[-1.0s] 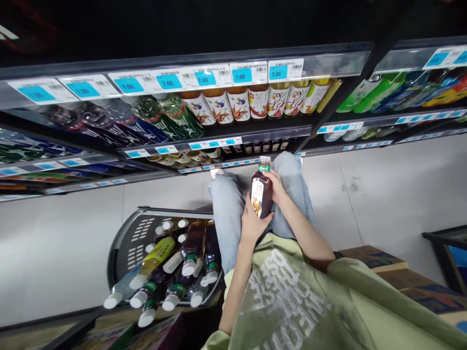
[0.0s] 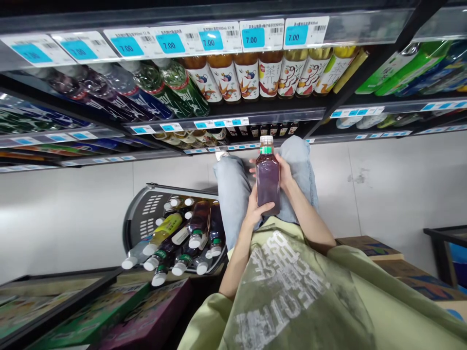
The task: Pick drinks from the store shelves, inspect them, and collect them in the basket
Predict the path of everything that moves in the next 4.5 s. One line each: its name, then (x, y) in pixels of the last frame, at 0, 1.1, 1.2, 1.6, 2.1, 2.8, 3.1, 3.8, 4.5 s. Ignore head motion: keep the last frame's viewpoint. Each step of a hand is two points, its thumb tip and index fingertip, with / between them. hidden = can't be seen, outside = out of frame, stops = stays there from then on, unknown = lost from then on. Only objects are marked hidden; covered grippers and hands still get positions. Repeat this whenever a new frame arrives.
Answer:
dark reddish tea bottle with white cap and green neck band: (268, 179) (265, 177) (265, 177) (265, 176) (264, 180) (266, 180) (265, 180) (266, 182) (260, 192)
left hand: (274, 202)/(265, 179) (267, 186)/(263, 182) (267, 186)/(262, 182) (271, 187)/(262, 181) (263, 189)/(262, 181) (264, 189)/(263, 184) (264, 189)/(264, 183) (266, 187)/(265, 181) (263, 205)/(253, 189)

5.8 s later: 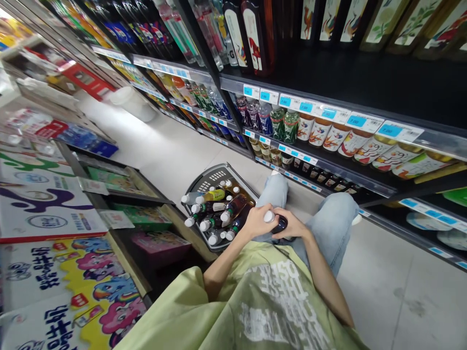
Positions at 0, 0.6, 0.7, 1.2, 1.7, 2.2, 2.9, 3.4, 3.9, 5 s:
dark reddish tea bottle with white cap and green neck band: (277, 222) (263, 206) (261, 205) (253, 195) (221, 180) (227, 193) (227, 194) (227, 195) (229, 193) hidden
left hand: (276, 216)/(273, 215) (252, 190)/(244, 193) (250, 187)/(242, 190) (234, 176)/(228, 179) (211, 170)/(203, 173) (221, 190)/(214, 190) (224, 201)/(217, 197) (225, 202)/(216, 198) (225, 199)/(219, 195) (286, 196)/(279, 179)
right hand: (271, 237)/(268, 216) (285, 200)/(284, 201) (285, 200)/(283, 202) (282, 212)/(281, 210) stops

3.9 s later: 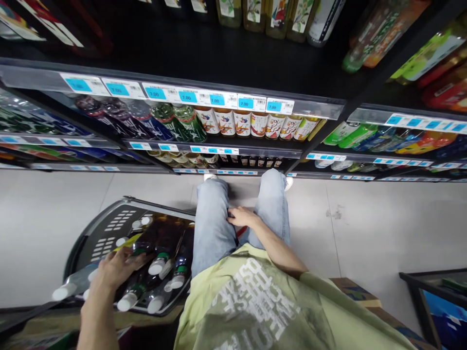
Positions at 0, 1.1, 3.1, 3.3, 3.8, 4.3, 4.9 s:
small tea bottle with yellow-green label: (425, 55) (425, 55) (404, 74) (412, 67) (400, 114) (255, 207) (250, 211)
left hand: (145, 250)/(133, 251) (224, 203)/(208, 189) (221, 201)/(215, 188) (222, 201)/(217, 188) (224, 205)/(223, 192) (248, 228)/(239, 210) (250, 229)/(236, 214)
right hand: (227, 220)/(228, 216) (230, 219)/(231, 216) (430, 35)/(426, 33) (403, 54)/(415, 51) (425, 88)/(433, 95) (258, 185)/(261, 192) (255, 188)/(256, 193)

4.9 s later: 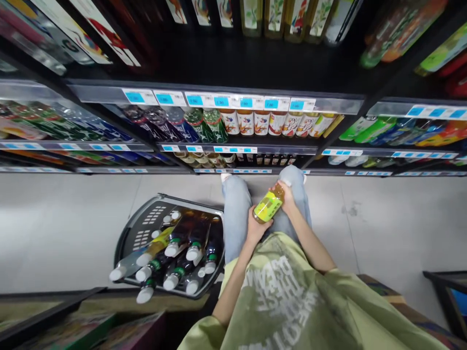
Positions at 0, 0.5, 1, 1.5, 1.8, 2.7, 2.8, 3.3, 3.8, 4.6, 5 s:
left hand: (272, 220)/(258, 207) (272, 220)/(257, 207) (273, 220)/(258, 206) (267, 214)/(271, 220) (263, 213)/(271, 227) (276, 223)/(262, 210) (276, 222)/(262, 210) (277, 222)/(262, 210) (275, 221)/(262, 210) (277, 221)/(271, 213) (280, 226)/(266, 210)

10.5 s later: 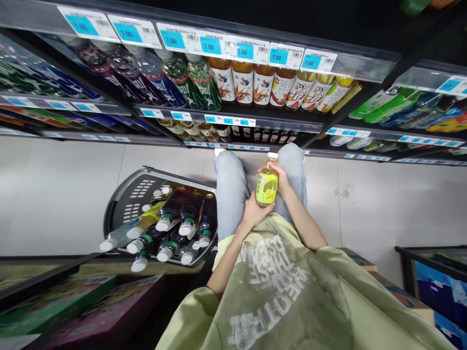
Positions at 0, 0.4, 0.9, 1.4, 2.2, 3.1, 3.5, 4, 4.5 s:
small tea bottle with yellow-green label: (268, 183) (267, 182) (268, 182) (267, 183) (267, 183) (268, 184) (266, 182) (266, 183) (263, 202)
left hand: (274, 204)/(263, 192) (274, 204)/(265, 195) (272, 202)/(266, 194) (274, 203)/(261, 191) (274, 202)/(267, 195) (275, 203)/(268, 193) (275, 201)/(262, 188) (274, 200)/(262, 188) (247, 200)/(243, 189)
right hand: (268, 162)/(266, 162) (269, 162)/(265, 161) (269, 162)/(265, 161) (262, 165)/(264, 160) (265, 166)/(262, 162) (267, 168)/(263, 165) (261, 167)/(261, 165) (261, 166)/(261, 165) (253, 191)/(253, 184)

